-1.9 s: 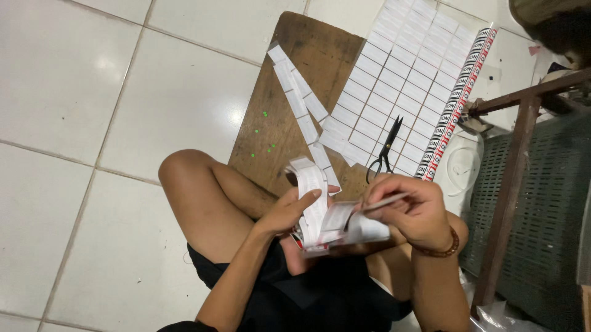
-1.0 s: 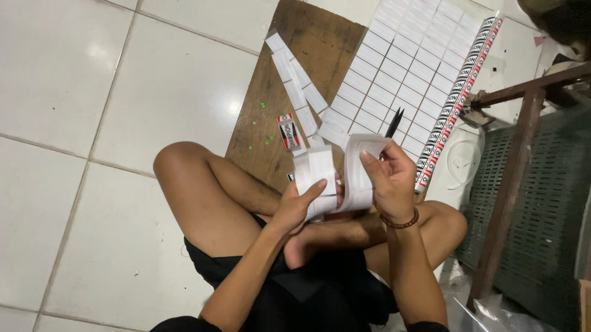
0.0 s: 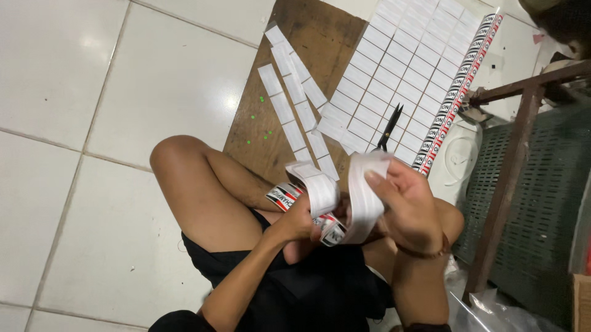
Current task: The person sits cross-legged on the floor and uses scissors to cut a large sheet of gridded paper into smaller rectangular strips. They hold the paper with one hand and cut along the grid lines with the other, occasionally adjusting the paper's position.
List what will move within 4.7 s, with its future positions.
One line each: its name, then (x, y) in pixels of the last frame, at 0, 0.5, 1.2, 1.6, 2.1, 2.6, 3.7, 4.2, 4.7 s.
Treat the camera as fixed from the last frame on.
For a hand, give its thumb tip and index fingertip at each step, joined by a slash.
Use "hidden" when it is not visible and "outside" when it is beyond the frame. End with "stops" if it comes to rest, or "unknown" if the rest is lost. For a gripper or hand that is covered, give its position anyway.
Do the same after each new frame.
thick bundle of white label strips: (340, 203) (340, 188) (302, 200) (270, 182) (253, 146) (253, 140) (250, 138) stops
small bunch of white label strips: (297, 101) (297, 101) (297, 101) (297, 101) (297, 101) (290, 85) (277, 103) (275, 118) (277, 122)
left hand: (343, 243)/(345, 210) (357, 248)/(355, 245) (298, 166)/(313, 153) (249, 135)/(265, 115) (256, 117)/(257, 126) (260, 114)/(254, 124) (256, 113)/(258, 124) stops
right hand: (367, 180)/(362, 176) (346, 143)/(347, 137) (294, 228)/(309, 234) (278, 220)/(282, 226) (308, 143)/(312, 136) (334, 132)/(369, 111) (295, 154)/(314, 138) (291, 158)/(309, 149) (286, 158)/(298, 153)

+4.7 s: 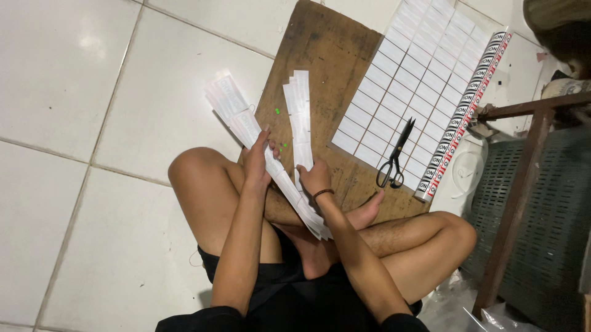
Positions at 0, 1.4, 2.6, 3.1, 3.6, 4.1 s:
thick bundle of white label strips: (266, 157) (303, 175) (423, 235) outside outside hidden
left hand: (271, 132)/(271, 139) (302, 148)/(311, 145) (430, 189)/(434, 175) (422, 203)/(418, 199) (432, 311)/(422, 306) (465, 260)/(453, 252)
right hand: (298, 171)/(310, 165) (301, 196)/(327, 172) (406, 280)/(402, 269) outside outside outside

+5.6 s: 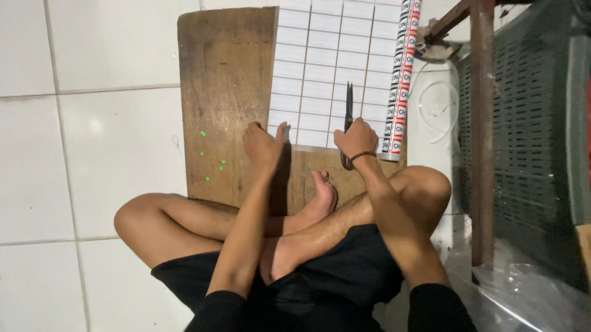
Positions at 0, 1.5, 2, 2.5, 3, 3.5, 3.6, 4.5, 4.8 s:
black scissors: (349, 120) (412, 112) (404, 112) (410, 116) (439, 123) (361, 123) (349, 128) (375, 145) (322, 169)
large gridded label sheet: (340, 65) (216, 60) (220, 53) (222, 49) (235, 54) (224, 47) (222, 43) (225, 45) (224, 54)
left hand: (285, 127)/(259, 130) (57, 171)/(62, 173) (74, 159)/(93, 180) (139, 152)/(138, 167) (151, 145)/(123, 171) (152, 136)/(120, 137) (169, 134)/(131, 121) (166, 137)/(127, 135) (216, 145)/(184, 131)
right hand: (342, 139)/(354, 135) (396, 113)/(409, 128) (382, 117)/(395, 124) (372, 122)/(412, 129) (422, 119)/(442, 129) (351, 130)/(355, 137) (343, 139)/(347, 143) (368, 136)/(368, 134) (318, 167)/(308, 167)

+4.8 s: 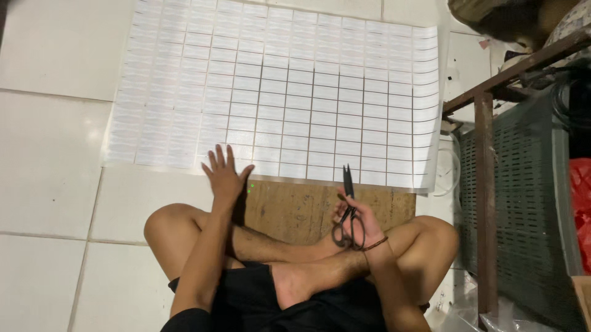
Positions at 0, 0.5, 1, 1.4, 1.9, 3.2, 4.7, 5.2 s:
black scissors: (350, 205) (330, 232) (331, 233) (331, 235) (334, 240) (294, 214) (293, 206) (293, 205)
large gridded label sheet: (275, 97) (280, 101) (278, 103) (278, 103) (278, 103) (271, 110) stops
left hand: (256, 169)/(229, 153) (272, 180)/(245, 160) (282, 185)/(273, 178) (284, 200)/(286, 206) (277, 195)/(279, 200) (277, 181)/(283, 188) (287, 184)/(287, 192) (288, 187)/(288, 193)
right hand: (347, 202)/(338, 201) (322, 251)/(322, 245) (332, 262)/(334, 234) (335, 263)/(342, 249) (332, 270)/(348, 269) (292, 226)/(287, 237) (290, 221)/(287, 230) (291, 216)/(288, 226)

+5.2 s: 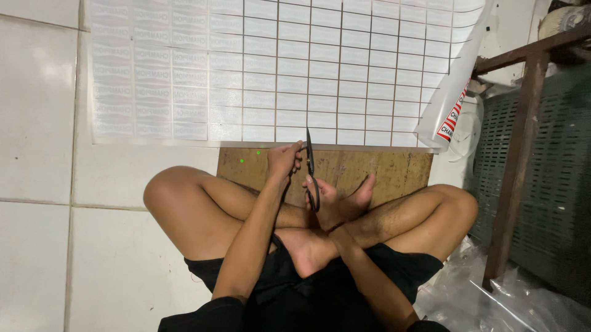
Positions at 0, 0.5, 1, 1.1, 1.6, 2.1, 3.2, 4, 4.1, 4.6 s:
black scissors: (311, 169) (311, 157) (309, 142) (309, 140) (308, 118) (307, 97) (301, 50) (297, 18) (296, 13) outside
large gridded label sheet: (280, 55) (280, 56) (279, 60) (279, 61) (278, 63) (277, 63) (262, 60) (252, 37) (251, 36) (249, 26)
left hand: (303, 148)/(302, 155) (302, 149)/(302, 156) (301, 153)/(301, 160) (301, 154)/(301, 160) (298, 158)/(299, 163) (300, 161)/(300, 167) (296, 169)/(298, 175) stops
right hand: (309, 182)/(305, 191) (309, 171)/(304, 180) (308, 155)/(304, 166) (307, 151)/(304, 163) (307, 133)/(304, 146) (305, 109)/(303, 126) (300, 63)/(298, 80) (296, 29)/(303, 52) (295, 23)/(297, 45) (295, 2)/(295, 26)

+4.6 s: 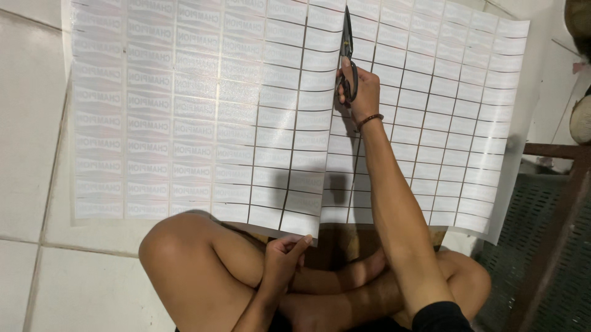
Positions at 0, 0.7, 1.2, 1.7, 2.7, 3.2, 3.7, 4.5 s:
black scissors: (347, 52) (351, 8) (378, 14) (434, 224) (461, 232) (438, 240) (435, 284) (434, 294)
large gridded label sheet: (300, 115) (300, 98) (317, 112) (175, 138) stops
gridded label half sheet: hidden hidden (430, 118) (465, 135) (428, 171) (356, 163) (329, 133) (340, 153)
left hand: (311, 243)/(311, 254) (308, 242)/(309, 255) (294, 223)/(297, 233) (344, 217)/(325, 218) (301, 208)/(289, 211) (281, 239)/(234, 237) (347, 242)/(337, 242) (349, 259)/(347, 259)
right hand: (345, 63)/(338, 85) (346, 21)/(340, 49) (372, 24)/(360, 46) (429, 238)/(414, 239) (454, 246)/(437, 244) (431, 255)/(419, 251) (430, 302)/(415, 294) (431, 316)/(414, 302)

